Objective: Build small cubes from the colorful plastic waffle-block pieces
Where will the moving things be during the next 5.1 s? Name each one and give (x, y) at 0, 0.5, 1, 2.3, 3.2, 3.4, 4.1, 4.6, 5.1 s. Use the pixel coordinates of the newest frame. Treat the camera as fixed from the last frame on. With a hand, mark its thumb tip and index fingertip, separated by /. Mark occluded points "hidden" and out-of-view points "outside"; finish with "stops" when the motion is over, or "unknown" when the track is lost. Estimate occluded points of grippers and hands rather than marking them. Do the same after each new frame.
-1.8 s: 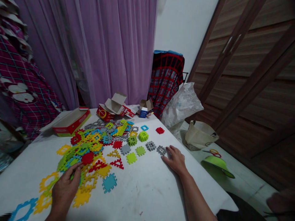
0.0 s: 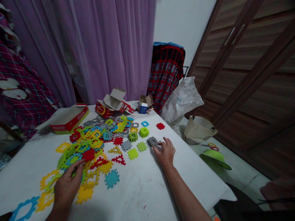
gray open-frame waffle piece: (159, 144) (159, 143) (159, 143) (160, 139) stops
left hand: (80, 164)/(82, 161) (80, 164)/(83, 161) (81, 164)/(83, 161) (81, 165)/(83, 161) (82, 165)/(84, 161) (82, 166)/(84, 162) (82, 165)/(86, 161) (83, 165)/(87, 161) (84, 165)/(88, 162)
right hand: (155, 146)/(158, 145) (153, 144)/(157, 144) (154, 145)/(157, 144) (161, 142)/(163, 142) (161, 141)/(164, 140) (161, 141)/(164, 141) (163, 140)/(164, 138) (127, 134)/(125, 133) (104, 128)/(109, 127)

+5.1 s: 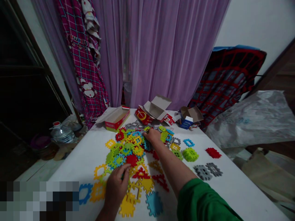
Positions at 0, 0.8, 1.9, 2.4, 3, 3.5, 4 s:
gray four-hole waffle piece: hidden (151, 170) (150, 168) (150, 165) (153, 164) stops
right hand: (144, 133)/(148, 134) (158, 176)/(156, 171) (151, 179)/(153, 167) (163, 168)/(151, 158) (154, 172)/(159, 172) (154, 170)/(159, 170) (156, 168)/(161, 169)

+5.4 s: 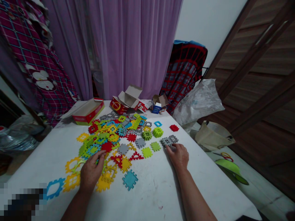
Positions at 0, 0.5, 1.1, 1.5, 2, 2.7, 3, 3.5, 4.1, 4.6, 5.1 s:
solid gray square waffle piece: (123, 149) (123, 149) (123, 149) (123, 149) (123, 149) (123, 149) (123, 149) (123, 150) (125, 149) (135, 146) (140, 142)
right hand: (168, 146)/(172, 145) (167, 146)/(171, 146) (167, 147)/(171, 146) (167, 147)/(170, 147) (166, 147)/(172, 146) (165, 147)/(172, 142) (166, 146)/(172, 142) (125, 154)/(126, 147) (127, 155)/(130, 146) (136, 149)/(140, 144) (141, 146)/(146, 143)

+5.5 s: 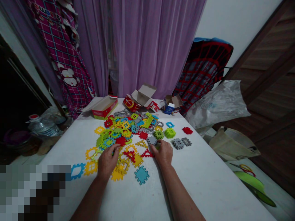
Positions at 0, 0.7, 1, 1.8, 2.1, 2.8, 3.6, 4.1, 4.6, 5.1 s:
gray four-hole waffle piece: hidden hidden hidden hidden hidden hidden (142, 118) (135, 125) (124, 135) (123, 135)
right hand: (152, 145)/(157, 142) (156, 147)/(157, 145) (153, 145)/(158, 144) (152, 145)/(157, 145) (152, 144)/(157, 144) (137, 142)/(137, 144) (144, 118)/(144, 118) (137, 125)/(137, 130) (133, 139)/(131, 138) (124, 139)/(129, 136)

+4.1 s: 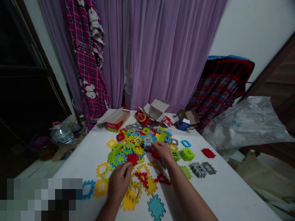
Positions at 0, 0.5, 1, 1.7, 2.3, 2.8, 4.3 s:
gray four-hole waffle piece: (148, 141) (136, 152) (134, 152) (139, 152) (140, 152) (140, 152) (202, 170)
left hand: (128, 167)/(132, 165) (128, 167)/(131, 163) (125, 165)/(129, 162) (125, 164)/(128, 161) (125, 165)/(129, 162) (126, 165)/(129, 162) (126, 164)/(127, 161)
right hand: (151, 141)/(150, 146) (146, 157)/(144, 155) (137, 156)/(141, 153) (139, 157)/(145, 153) (144, 158)/(146, 155) (141, 157)/(146, 154) (203, 175)/(207, 177)

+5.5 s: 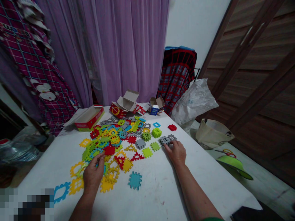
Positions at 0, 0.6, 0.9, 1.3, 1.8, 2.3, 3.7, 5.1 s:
right hand: (165, 143)/(170, 144) (165, 143)/(170, 144) (167, 143)/(170, 144) (154, 146)/(154, 146) (148, 149)/(147, 151) (151, 144)/(150, 147) (173, 133)/(172, 132) (174, 135)/(170, 139)

